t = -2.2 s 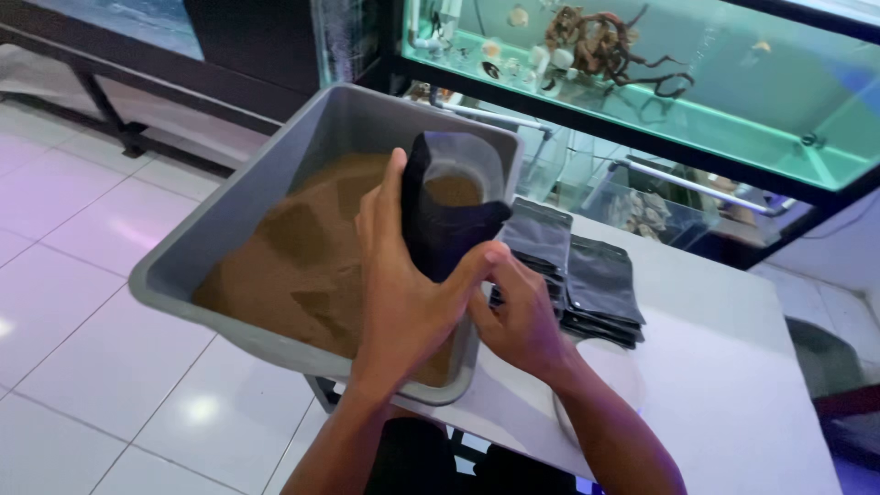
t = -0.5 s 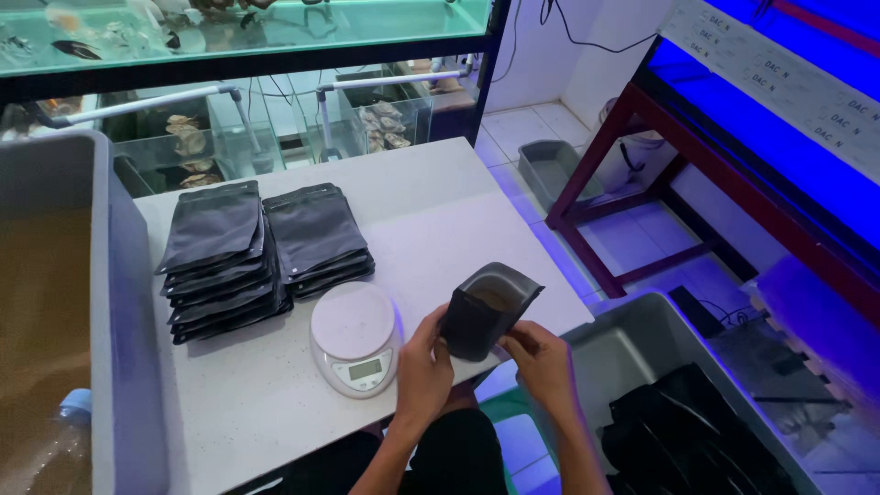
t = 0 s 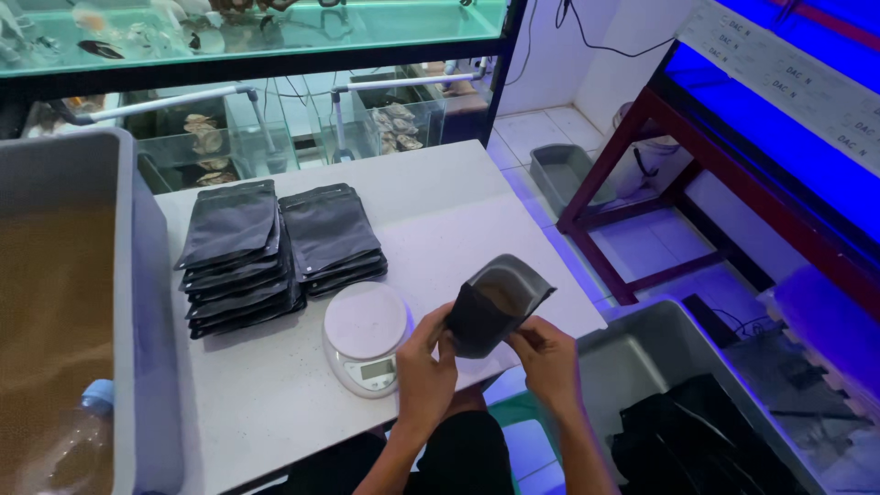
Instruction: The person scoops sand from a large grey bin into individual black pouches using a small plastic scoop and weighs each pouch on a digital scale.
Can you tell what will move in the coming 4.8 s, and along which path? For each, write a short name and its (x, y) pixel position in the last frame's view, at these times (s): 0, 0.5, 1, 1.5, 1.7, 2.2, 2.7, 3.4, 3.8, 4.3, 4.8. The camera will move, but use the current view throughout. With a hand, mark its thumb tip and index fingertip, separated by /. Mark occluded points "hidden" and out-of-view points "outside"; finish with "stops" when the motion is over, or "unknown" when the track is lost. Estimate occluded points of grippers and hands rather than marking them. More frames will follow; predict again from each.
black stand-up pouch: (492, 311) (395, 280) (379, 287) (376, 289) (378, 288) (379, 288) (343, 302) (234, 327) (218, 328) (215, 329) (252, 329)
left hand: (447, 337)/(456, 303) (348, 321)/(346, 297) (333, 330)/(324, 296) (327, 328)/(315, 298) (322, 324)/(313, 295) (335, 315)/(328, 297) (299, 331)/(292, 332) (190, 396)/(163, 361) (167, 403)/(161, 360) (174, 402)/(163, 362) (190, 387)/(181, 346)
right hand: (504, 333)/(501, 324) (415, 305)/(412, 298) (404, 311)/(403, 289) (416, 311)/(416, 288) (417, 314)/(414, 299) (403, 322)/(402, 310) (373, 371)/(391, 304) (299, 384)/(317, 291) (286, 365)/(280, 264) (284, 365)/(278, 265) (305, 380)/(321, 311)

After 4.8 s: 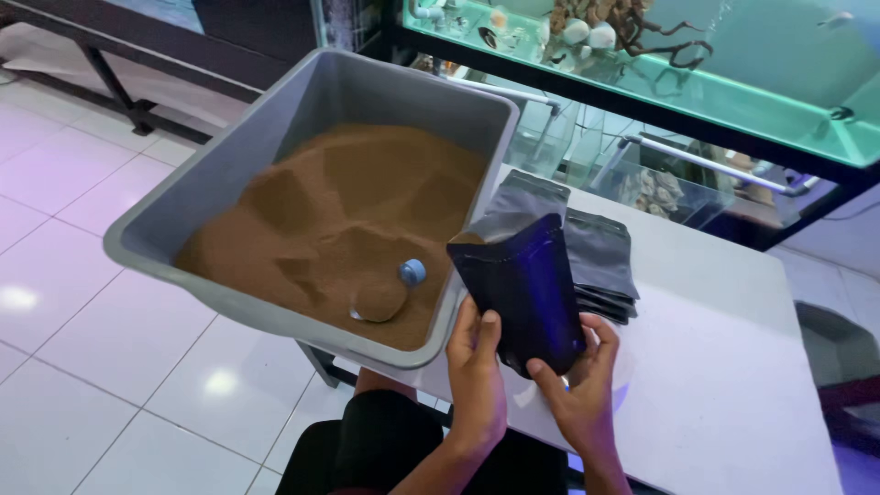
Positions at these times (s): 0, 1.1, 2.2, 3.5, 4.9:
black stand-up pouch: (523, 296) (630, 337) (628, 340) (517, 277) (623, 323)
left hand: (494, 310)/(496, 277) (593, 322)/(596, 285) (588, 328)/(586, 319) (494, 309)/(486, 280) (579, 312)/(594, 294)
right hand: (534, 362)/(582, 320) (641, 383)/(665, 358) (631, 383)/(635, 377) (567, 341)/(619, 255) (577, 364)/(617, 332)

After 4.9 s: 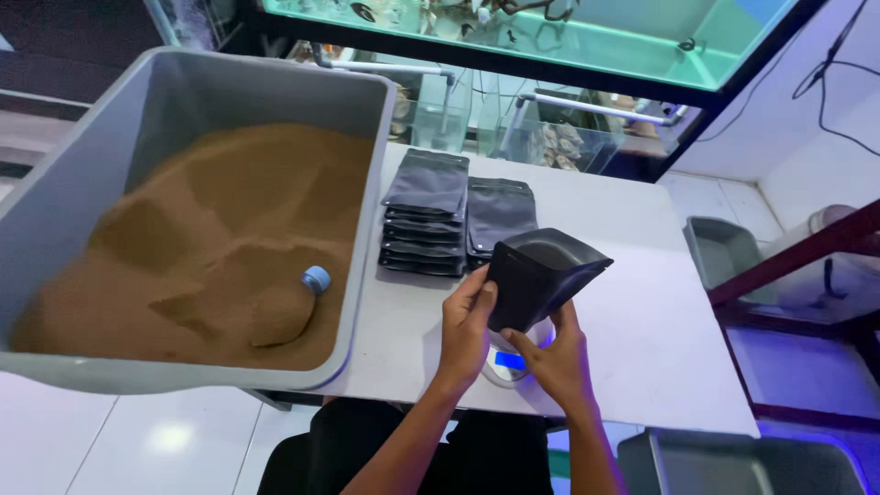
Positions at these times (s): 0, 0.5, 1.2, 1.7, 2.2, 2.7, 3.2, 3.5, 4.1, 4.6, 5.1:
black stand-up pouch: (539, 281) (548, 287) (542, 286) (543, 280) (463, 264) (411, 254) (403, 252) (419, 251) (517, 278) (545, 286) (541, 288)
left hand: (493, 282)/(505, 261) (501, 286)/(505, 248) (501, 287)/(491, 251) (499, 290)/(501, 283) (433, 288)/(425, 289) (398, 296)/(388, 262) (398, 294)/(389, 258) (410, 298)/(388, 259) (468, 282)/(484, 262) (504, 291)/(510, 258) (499, 284)/(500, 253)
right hand: (504, 331)/(535, 291) (563, 327)/(579, 292) (557, 333)/(574, 302) (526, 337)/(562, 297) (493, 337)/(550, 268) (468, 317)/(513, 238) (462, 304)/(490, 221) (477, 312)/(521, 241) (490, 336)/(526, 292) (514, 333)/(556, 290) (566, 328)/(572, 296)

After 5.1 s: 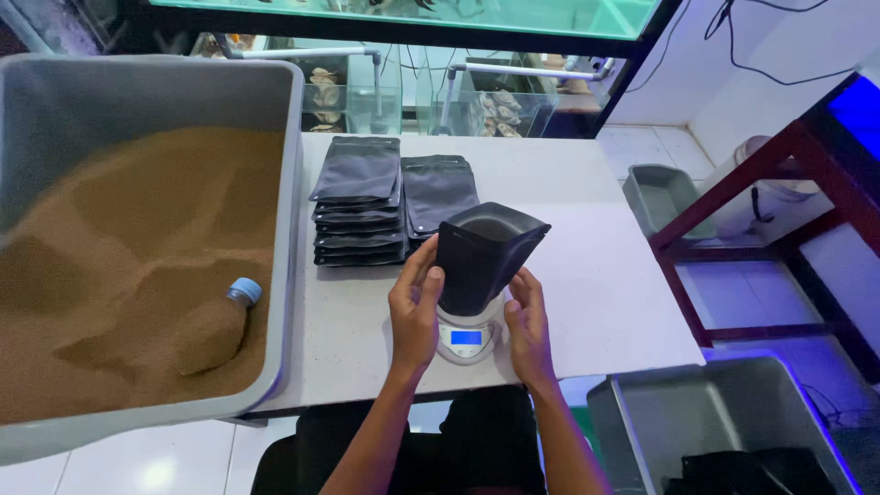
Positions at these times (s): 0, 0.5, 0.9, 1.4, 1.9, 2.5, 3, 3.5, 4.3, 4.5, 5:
black stand-up pouch: (483, 261) (480, 260) (503, 267) (574, 310) (565, 330) (567, 338) (566, 336) (567, 340) (576, 339) (623, 351) (805, 494)
left hand: (435, 265)/(435, 233) (437, 267)/(432, 234) (464, 271)/(467, 262) (540, 302)/(544, 299) (540, 304)/(549, 295) (593, 325)/(596, 313) (583, 321)/(582, 310) (567, 318)/(571, 307) (590, 314)/(600, 299) (637, 357)/(635, 300) (778, 479)/(832, 440)
right hand: (510, 297)/(515, 264) (502, 299)/(511, 273) (519, 289)/(520, 287) (591, 326)/(588, 318) (607, 327)/(603, 318) (584, 323)/(595, 318) (601, 329)/(612, 324) (620, 332)/(630, 327) (610, 332)/(609, 323) (667, 342)/(673, 335) outside

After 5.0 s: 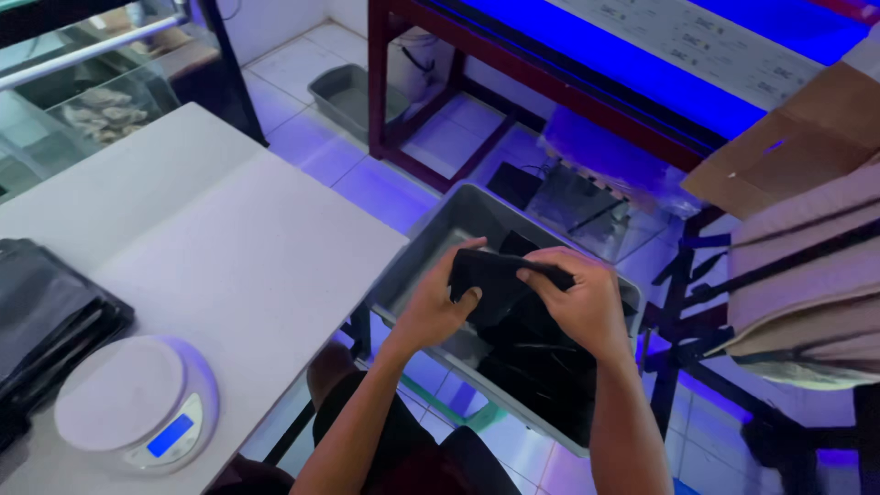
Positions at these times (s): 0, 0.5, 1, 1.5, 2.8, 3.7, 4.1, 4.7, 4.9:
black stand-up pouch: (498, 286) (495, 312) (504, 334) (506, 329) hidden hidden hidden hidden hidden
black stand-up pouch: (34, 309) (34, 309) hidden hidden (44, 293) (115, 316) (90, 306) (83, 312) (75, 332)
left hand: (479, 292)/(484, 239) (486, 315)/(487, 283) (493, 329)/(482, 317) (499, 321)/(489, 302) (70, 382)/(30, 349) outside outside (84, 437)/(43, 391) (79, 439)/(52, 391)
right hand: (521, 270)/(521, 266) (519, 304)/(513, 297) (531, 325)/(522, 323) (525, 321)/(522, 313) (63, 324)/(23, 313) (116, 300)/(115, 312) (177, 274)/(141, 232) (110, 446)/(60, 392) (112, 456)/(79, 387)

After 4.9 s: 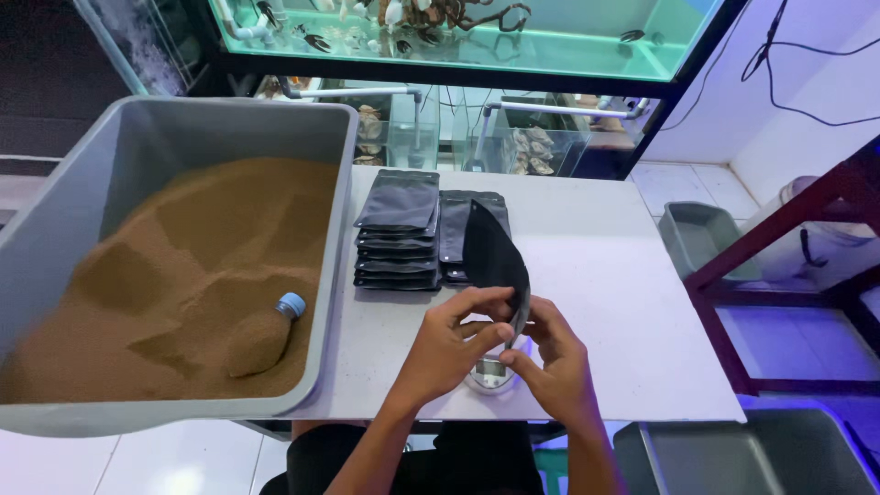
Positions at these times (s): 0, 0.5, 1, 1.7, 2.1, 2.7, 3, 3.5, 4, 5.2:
black stand-up pouch: (498, 264) (484, 259) (476, 284) (493, 275) (511, 303) (516, 293) (534, 301) (515, 322) (510, 317) (399, 253)
left hand: (513, 330)/(513, 293) (518, 339)/(518, 299) (515, 343)/(514, 296) (531, 347)/(543, 303) (455, 285)/(414, 241) (460, 272)/(451, 278) (456, 293)/(462, 283) (423, 300)/(441, 292) (419, 310)/(427, 298) (425, 287)/(373, 217)
right hand: (499, 349)/(512, 300) (517, 333)/(527, 314) (540, 335)/(536, 324) (535, 356)/(532, 370) (561, 348)/(544, 334) (547, 350)/(528, 338) (599, 333)/(584, 303) (560, 396)/(547, 344) (575, 354)/(560, 325) (411, 345)/(417, 255)

